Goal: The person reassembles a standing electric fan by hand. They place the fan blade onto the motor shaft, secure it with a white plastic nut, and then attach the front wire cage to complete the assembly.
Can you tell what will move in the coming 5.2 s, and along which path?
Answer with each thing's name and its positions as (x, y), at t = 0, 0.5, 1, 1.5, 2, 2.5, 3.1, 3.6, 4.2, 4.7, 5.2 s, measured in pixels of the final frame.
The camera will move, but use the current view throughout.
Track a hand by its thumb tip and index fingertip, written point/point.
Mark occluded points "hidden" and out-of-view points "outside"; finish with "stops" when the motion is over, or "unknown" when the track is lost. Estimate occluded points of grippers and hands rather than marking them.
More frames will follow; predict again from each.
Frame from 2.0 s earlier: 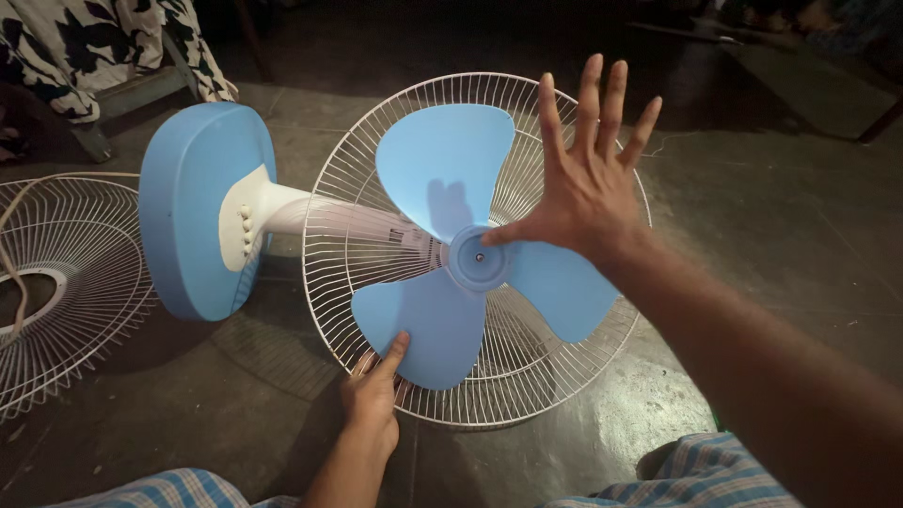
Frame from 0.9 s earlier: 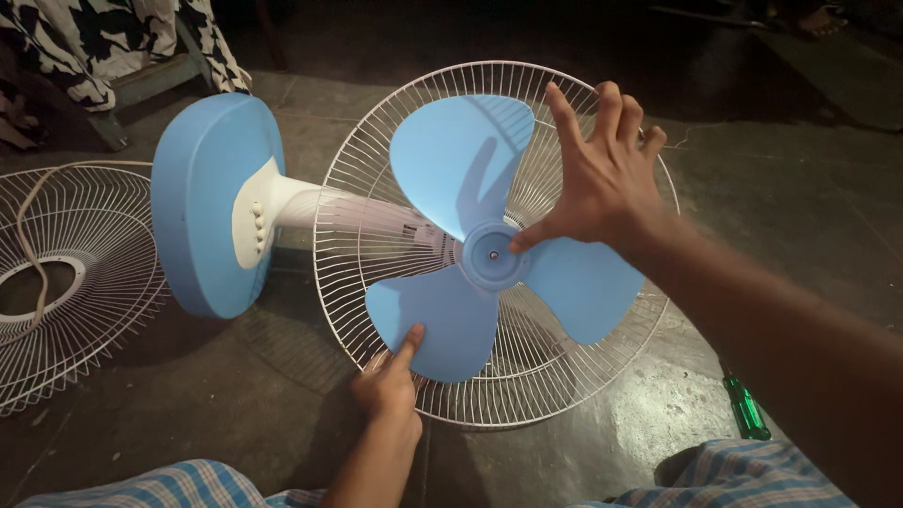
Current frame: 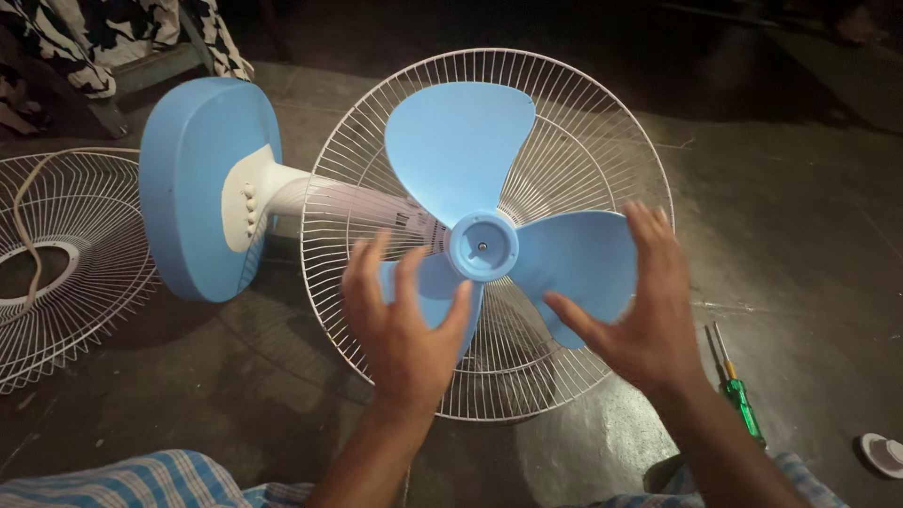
left hand: (464, 289)/(418, 252) (514, 263)/(495, 247) (503, 254)/(490, 231) (467, 254)/(471, 252) (473, 265)/(477, 257) (474, 264)/(480, 258) (470, 266)/(463, 249) (471, 258)/(466, 250) (573, 263)/(546, 232) (779, 318)/(708, 258) (885, 358)/(798, 309)
right hand: (548, 308)/(631, 206) (578, 317)/(642, 247) (577, 312)/(637, 244) (525, 308)/(549, 258) (485, 304)/(502, 220) (485, 283)/(514, 241) (492, 282)/(507, 258) (493, 286)/(502, 259) (664, 324)/(663, 324) (772, 333)/(752, 328) (877, 364)/(874, 378)

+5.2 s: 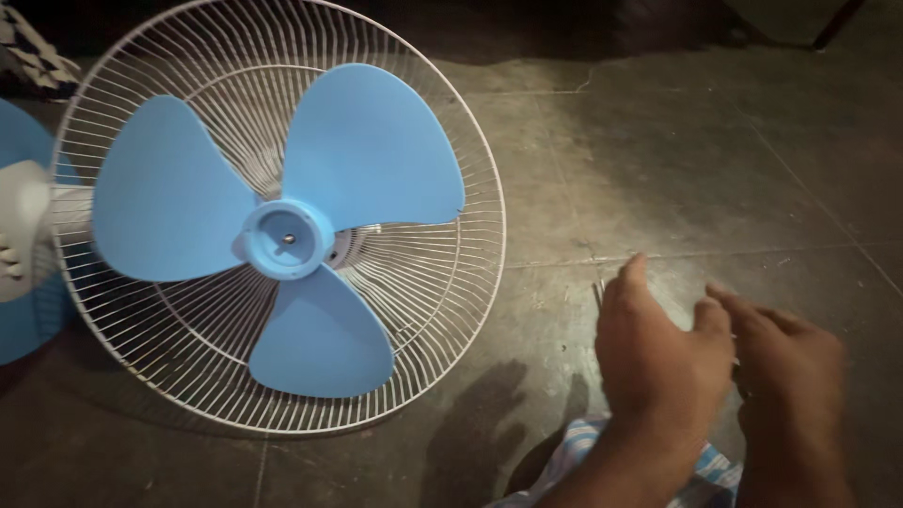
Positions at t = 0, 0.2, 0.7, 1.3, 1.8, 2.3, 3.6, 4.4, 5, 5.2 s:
white plastic nut: hidden hidden hidden hidden hidden (644, 306) (399, 269) (351, 275) (317, 280) (326, 264)
left hand: (706, 297)/(632, 256) (753, 314)/(686, 286) (733, 315)/(703, 355) (716, 311)/(716, 366) (712, 321)/(713, 338) (640, 298)/(634, 292) (177, 338)/(90, 366) (242, 397)/(251, 361) (223, 409)/(205, 400) (200, 386)/(122, 372)
right hand: (720, 296)/(724, 308) (775, 325)/(783, 323) (741, 357)/(749, 376) (726, 347)/(736, 374) (738, 358)/(741, 366) (665, 290)/(653, 291) (360, 275)/(381, 248) (253, 289)/(264, 208) (281, 293)/(288, 201) (297, 280)/(316, 229)

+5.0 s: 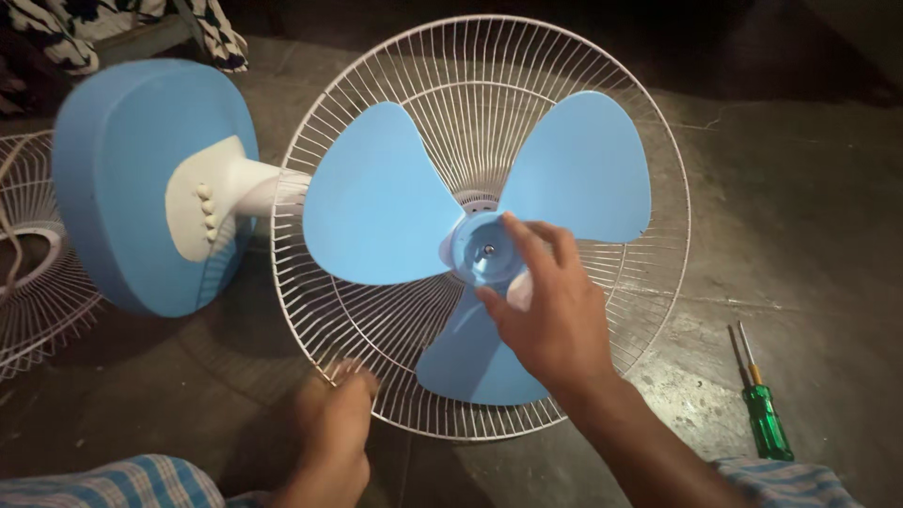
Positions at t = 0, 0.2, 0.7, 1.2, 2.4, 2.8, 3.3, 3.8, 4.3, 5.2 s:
white plastic nut: (521, 291) (531, 278) (516, 267) (495, 266) (479, 277) (478, 271) (485, 261) (484, 261) (484, 254) (477, 250)
left hand: (365, 387)/(346, 374) (400, 367)/(343, 339) (476, 286)/(481, 253) (478, 301)/(469, 259) (499, 303)/(459, 265) (491, 305)/(462, 247) (484, 296)/(468, 239) (484, 299)/(470, 240) (479, 290)/(474, 240) (482, 275)/(475, 230)
right hand: (476, 296)/(504, 212) (495, 286)/(522, 242) (490, 279)/(505, 251) (471, 292)/(498, 243) (471, 295)/(477, 252) (468, 293)/(473, 248) (474, 271)/(485, 242) (474, 281)/(483, 245) (476, 267)/(485, 243) (488, 260)/(489, 234)

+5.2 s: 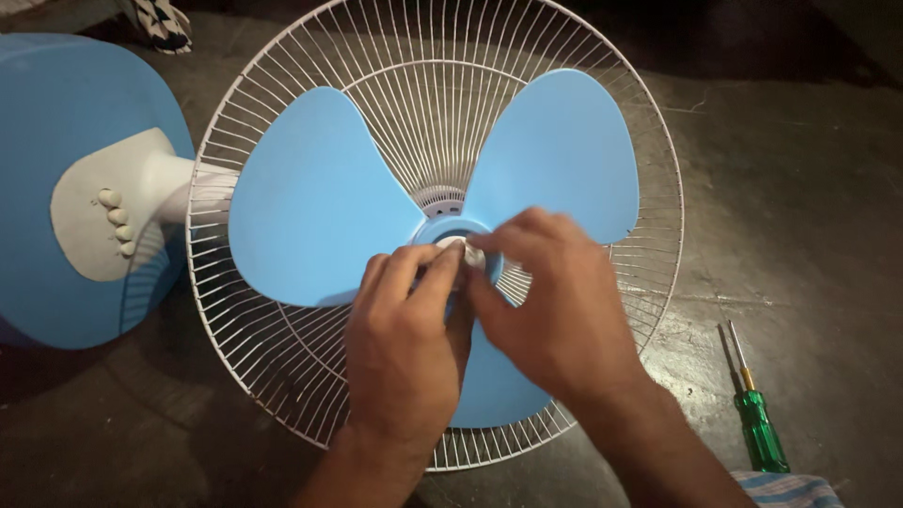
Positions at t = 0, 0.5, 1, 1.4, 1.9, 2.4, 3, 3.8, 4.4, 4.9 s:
left hand: (467, 290)/(457, 237) (478, 287)/(467, 245) (482, 281)/(467, 249) (481, 285)/(464, 246) (480, 281)/(460, 245) (480, 285)/(459, 246) stops
right hand: (473, 272)/(473, 242) (523, 250)/(472, 193) (500, 233)/(480, 221) (528, 262)/(508, 253) (449, 331)/(446, 305) (552, 265)/(552, 218) (446, 371)/(450, 356) (541, 305)/(545, 299) (503, 314)/(513, 288) (490, 365)/(483, 351)

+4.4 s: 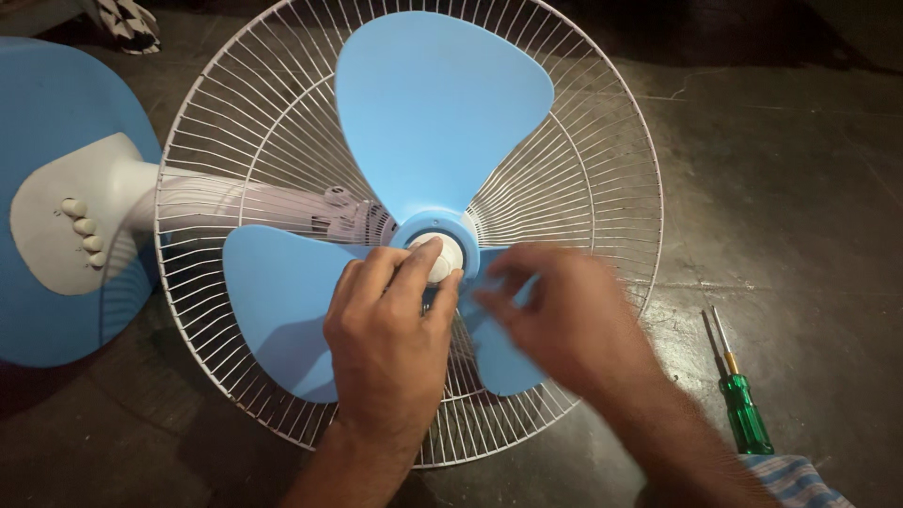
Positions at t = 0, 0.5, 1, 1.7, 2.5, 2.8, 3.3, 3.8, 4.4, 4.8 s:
right hand: (482, 304)/(491, 278) (471, 355)/(464, 341) (518, 282)/(533, 249) (425, 369)/(427, 364) (544, 270)/(548, 261) (508, 338)/(511, 342) (478, 313)/(480, 287) (526, 309)/(523, 306) (495, 311)/(497, 295) (551, 284)/(552, 282)

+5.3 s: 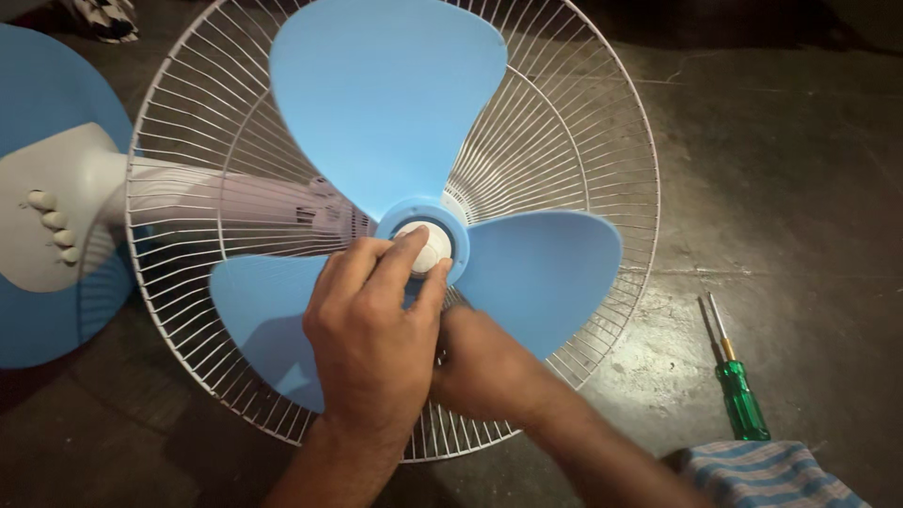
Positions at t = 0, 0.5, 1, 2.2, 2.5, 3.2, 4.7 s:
right hand: (405, 372)/(415, 347) (523, 238)/(530, 217) (416, 354)/(416, 333) (460, 337)/(451, 319) (516, 238)/(517, 199) (466, 344)/(456, 337) (488, 295)/(482, 282)

